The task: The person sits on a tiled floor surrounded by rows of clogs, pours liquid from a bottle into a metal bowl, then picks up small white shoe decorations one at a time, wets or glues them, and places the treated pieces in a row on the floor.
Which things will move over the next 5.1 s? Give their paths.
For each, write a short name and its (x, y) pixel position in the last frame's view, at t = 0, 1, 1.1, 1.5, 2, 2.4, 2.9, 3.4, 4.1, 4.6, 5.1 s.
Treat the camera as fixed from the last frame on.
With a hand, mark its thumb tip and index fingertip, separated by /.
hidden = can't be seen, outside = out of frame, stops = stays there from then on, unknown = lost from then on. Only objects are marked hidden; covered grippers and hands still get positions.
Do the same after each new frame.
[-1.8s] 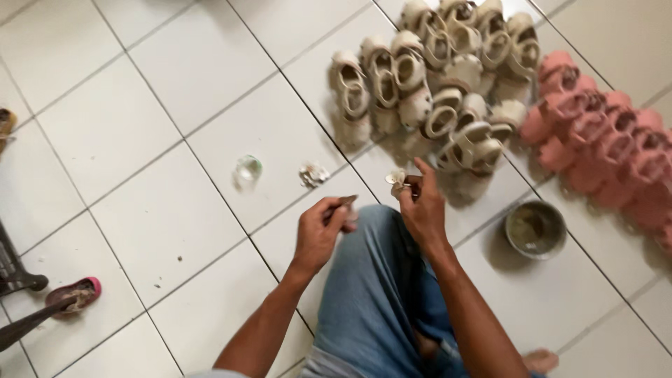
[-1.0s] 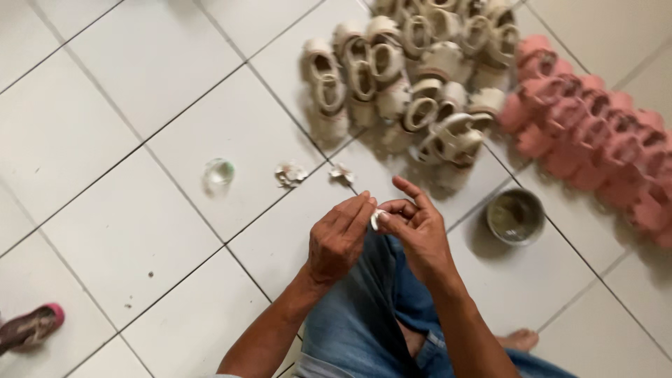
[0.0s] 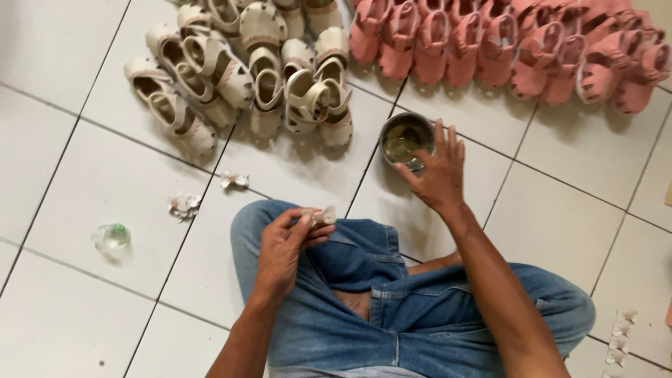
small white bow decoration: (323, 216) (362, 237) (361, 238) (369, 238) (363, 237) (361, 234) (484, 284) (612, 314) (603, 305) hidden hidden
left hand: (307, 216)/(320, 211) (353, 232)/(368, 221) (353, 232)/(368, 220) (354, 234)/(368, 228) (350, 229)/(362, 227) (346, 227)/(359, 225) (385, 250)/(399, 250) (380, 219)/(378, 216) (382, 205)/(378, 220) (384, 228)/(380, 235) (210, 221)/(205, 217)
right hand: (398, 169)/(412, 158) (380, 241)/(371, 228) (380, 241)/(370, 228) (386, 233)/(394, 199) (384, 249)/(369, 236) (381, 250)/(364, 236) (434, 252)/(444, 218) (612, 317)/(634, 313) (618, 315)/(631, 306) unknown

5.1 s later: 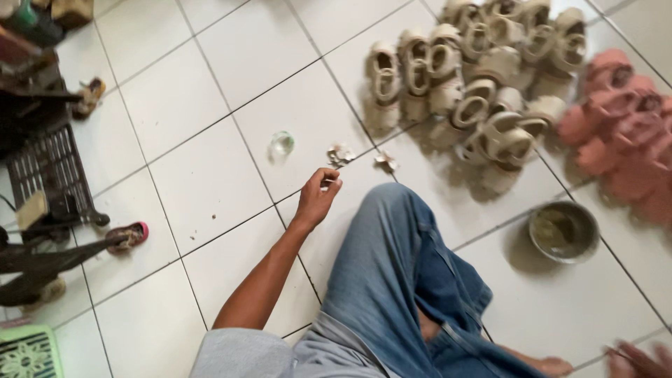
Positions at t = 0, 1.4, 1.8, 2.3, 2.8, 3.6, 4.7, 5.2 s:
small white bow decoration: hidden hidden hidden (375, 171) (459, 237) (435, 239) (449, 241) (434, 236)
left hand: (339, 182)/(337, 176) (375, 179)/(370, 176) (380, 180)/(376, 179) (377, 177)/(373, 175) (445, 238)/(452, 232) (426, 233)/(434, 229) (443, 239)/(450, 236) (422, 233)/(427, 234)
right hand: (604, 332)/(633, 323) (463, 259)/(480, 234) (478, 275)/(492, 253) (478, 268)/(494, 245) (475, 239)/(497, 217) (530, 260)/(550, 258) (505, 284)/(519, 262) (531, 262)/(550, 265)

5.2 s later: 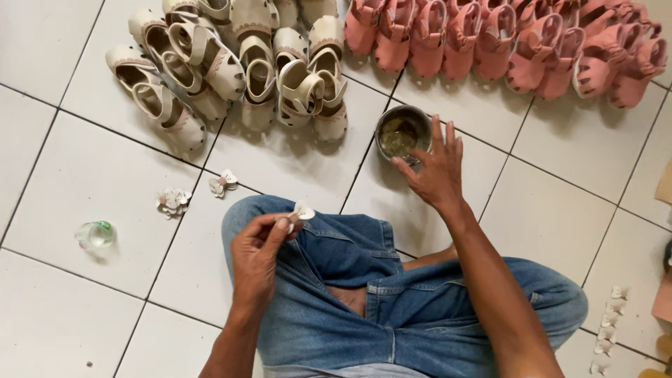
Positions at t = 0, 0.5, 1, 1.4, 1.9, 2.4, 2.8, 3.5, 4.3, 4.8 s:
small white bow decoration: (298, 214) (352, 216) (352, 210) (346, 214) (348, 218) (348, 212) (365, 236) (587, 270) (590, 281) hidden
left hand: (285, 221)/(292, 216) (338, 223)/(347, 220) (336, 217)/(346, 210) (335, 221)/(345, 214) (331, 219)/(340, 214) (329, 216)/(341, 212) (342, 237)/(351, 227) (401, 221)/(397, 220) (387, 239)/(385, 242) (344, 207)/(341, 229)
right hand: (394, 165)/(409, 156) (361, 210)/(367, 172) (368, 231)/(357, 217) (361, 232)/(343, 219) (363, 245)/(351, 224) (364, 242)/(347, 225) (395, 228)/(405, 192) (602, 274)/(620, 271) (608, 291)/(635, 283) unknown

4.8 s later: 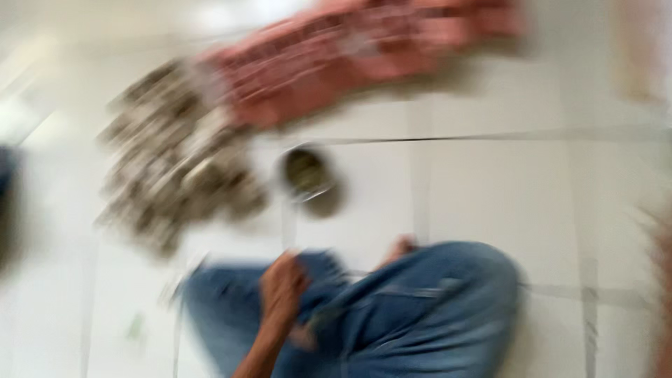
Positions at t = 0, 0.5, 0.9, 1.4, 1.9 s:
small white bow decoration: (181, 277) (181, 277) (181, 277) (170, 278) (180, 317)
left hand: (286, 256)/(294, 276) (148, 309)/(165, 308) (218, 266)/(206, 258) (198, 265)/(189, 264) (216, 311)/(213, 303)

